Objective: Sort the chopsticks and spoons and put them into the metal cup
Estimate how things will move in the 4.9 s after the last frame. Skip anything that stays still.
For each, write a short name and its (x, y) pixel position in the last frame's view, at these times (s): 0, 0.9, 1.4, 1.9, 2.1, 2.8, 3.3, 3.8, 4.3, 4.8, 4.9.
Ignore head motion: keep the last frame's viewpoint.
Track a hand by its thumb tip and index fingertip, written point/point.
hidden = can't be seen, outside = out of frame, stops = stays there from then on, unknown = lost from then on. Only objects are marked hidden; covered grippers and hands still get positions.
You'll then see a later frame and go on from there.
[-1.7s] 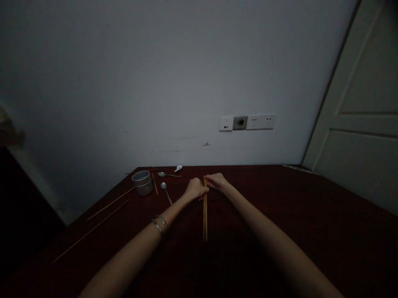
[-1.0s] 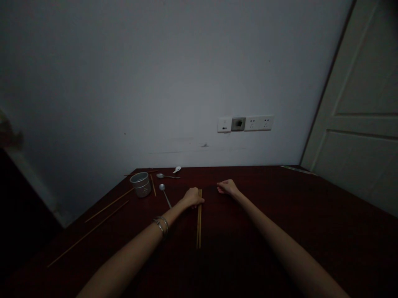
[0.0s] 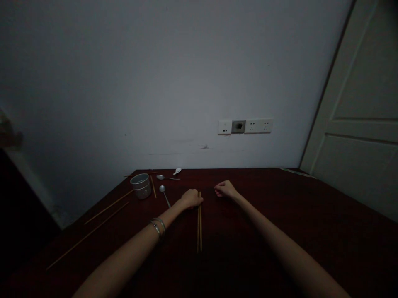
light wooden chopstick: (110, 206) (110, 206) (111, 207) (107, 205) (101, 197) (138, 180) (175, 195) (186, 203) (197, 206) (208, 209) (207, 213)
brown wooden chopstick: (90, 234) (90, 234) (95, 230) (94, 226) (89, 226) (146, 197) (183, 196) (189, 203) (200, 206) (211, 211) (210, 215)
left hand: (203, 199)/(197, 203) (122, 191)/(117, 194) (130, 195)/(128, 196) (124, 193)/(123, 195) (114, 185)/(111, 188) (148, 164)/(148, 165) (183, 174)/(181, 175) (192, 179)/(190, 181) (203, 178)/(202, 179) (206, 182)/(206, 188) (199, 182)/(199, 189)
right hand: (215, 188)/(215, 189) (113, 223)/(111, 224) (120, 213)/(119, 214) (119, 213)/(118, 212) (124, 209)/(120, 209) (170, 173)/(169, 168) (184, 164)/(183, 164) (188, 171)/(189, 173) (198, 168)/(200, 173) (208, 179)/(211, 181) (208, 184)/(211, 187)

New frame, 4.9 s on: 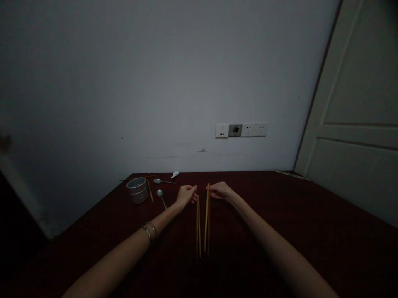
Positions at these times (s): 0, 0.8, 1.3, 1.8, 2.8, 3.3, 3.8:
light wooden chopstick: (206, 218) (204, 228) (203, 227) (205, 226) (205, 217) stops
brown wooden chopstick: (209, 219) (207, 228) (206, 227) (207, 226) (207, 217) stops
left hand: (197, 186)/(197, 192) (188, 192)/(190, 197) (188, 192)/(189, 197) (188, 193)/(189, 198) (145, 140)/(149, 146) (134, 175)/(135, 175) (139, 180)/(142, 181)
right hand: (206, 188)/(209, 190) (201, 201)/(205, 200) (202, 201)/(207, 200) (203, 200)/(206, 199) (172, 180)/(171, 181) (152, 184)/(151, 182) (149, 186)/(149, 185)

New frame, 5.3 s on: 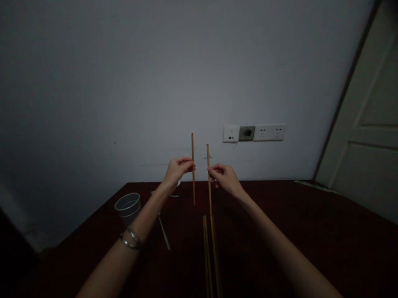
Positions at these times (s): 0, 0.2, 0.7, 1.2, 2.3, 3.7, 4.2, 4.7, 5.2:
brown wooden chopstick: (193, 169) (213, 189) (224, 207) (226, 210) (233, 224) (231, 261) (230, 268) (228, 272) (228, 272)
light wooden chopstick: (210, 180) (222, 189) (227, 207) (226, 209) (232, 222) (230, 253) (230, 261) (230, 263) (228, 263)
left hand: (195, 162)/(193, 162) (214, 184)/(212, 181) (223, 200)/(221, 198) (225, 201)/(222, 200) (235, 211)/(228, 208) (207, 195)/(205, 199) (202, 201)/(201, 205) stops
right hand: (208, 169)/(209, 173) (219, 177)/(220, 180) (223, 194)/(223, 197) (221, 196)/(223, 199) (229, 185)/(230, 183) (218, 212)/(222, 212) (218, 223)/(221, 218) (219, 225)/(221, 222) (220, 225)/(222, 224)

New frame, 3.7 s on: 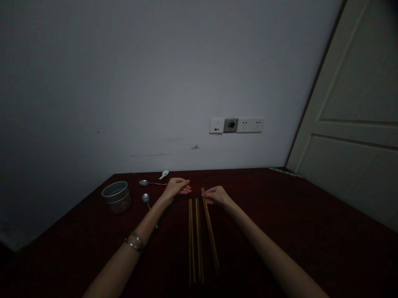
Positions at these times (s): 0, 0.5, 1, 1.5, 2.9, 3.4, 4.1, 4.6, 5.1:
brown wooden chopstick: (208, 228) (208, 236) stops
light wooden chopstick: (210, 227) (211, 235) (211, 236) stops
long thin-handled metal spoon: (150, 209) (150, 209) (150, 209) (150, 209) (150, 209) (150, 209) (150, 212) (163, 181) (208, 182)
left hand: (191, 181)/(190, 185) (188, 187)/(187, 190) (188, 188)/(187, 191) (188, 189)/(187, 192) (160, 193)/(163, 192) (145, 210)/(149, 211) (148, 211)/(149, 214) (165, 184)/(167, 183) (211, 183)/(208, 184)
right hand: (201, 195)/(205, 195) (202, 205)/(204, 201) (203, 207)/(205, 204) (204, 206)/(205, 206) (193, 199)/(190, 202) (200, 201)/(197, 204) (203, 198)/(200, 200) (205, 185)/(202, 185) (215, 171)/(212, 168)

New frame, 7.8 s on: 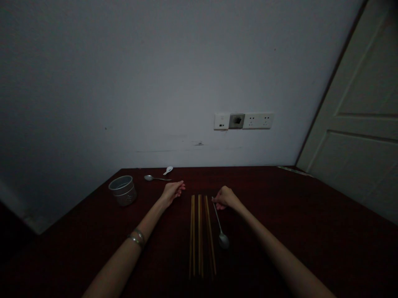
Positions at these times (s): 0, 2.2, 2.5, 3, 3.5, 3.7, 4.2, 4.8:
oval metal spoon: (157, 178) (163, 176) (181, 170) (211, 185) (219, 193) (230, 202) (229, 220) (227, 220)
left hand: (184, 182)/(185, 185) (163, 179)/(165, 180) (183, 171)/(182, 170) (215, 183)/(212, 181) (221, 188)/(219, 186) (208, 176)/(208, 179) (184, 175)/(184, 178) (181, 177)/(181, 180)
right hand: (210, 201)/(216, 203) (219, 185)/(222, 188) (215, 178)/(214, 180) (218, 165)/(216, 164) (221, 168)/(221, 170) (226, 175)/(226, 177) (222, 193)/(223, 194) (220, 196)/(223, 199)

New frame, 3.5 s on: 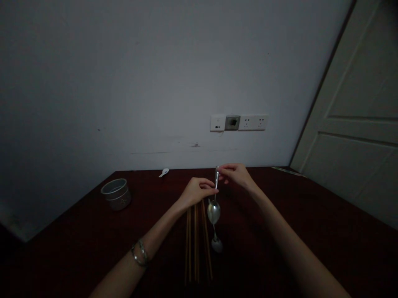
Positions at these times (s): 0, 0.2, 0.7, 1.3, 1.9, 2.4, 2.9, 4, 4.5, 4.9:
oval metal spoon: (215, 195) (226, 204) (226, 222) stops
white ceramic soup spoon: (164, 172) (164, 172) (164, 172) (164, 172) (164, 172) (164, 172) (164, 172) (165, 172) (187, 163) (202, 194)
left hand: (217, 191)/(215, 188) (204, 179)/(204, 181) (180, 177)/(180, 181) (177, 180)/(177, 182) (177, 181)/(177, 183) (176, 181)/(177, 184) (161, 173)/(164, 175) (164, 176)/(164, 176) (178, 165)/(177, 168) (197, 176)/(196, 180)
right hand: (217, 170)/(217, 172) (222, 177)/(222, 179) (219, 195)/(219, 196) (217, 198)/(219, 201) (215, 203)/(221, 204) (216, 204)/(221, 206) (224, 188)/(228, 193) (230, 185)/(230, 192) stops

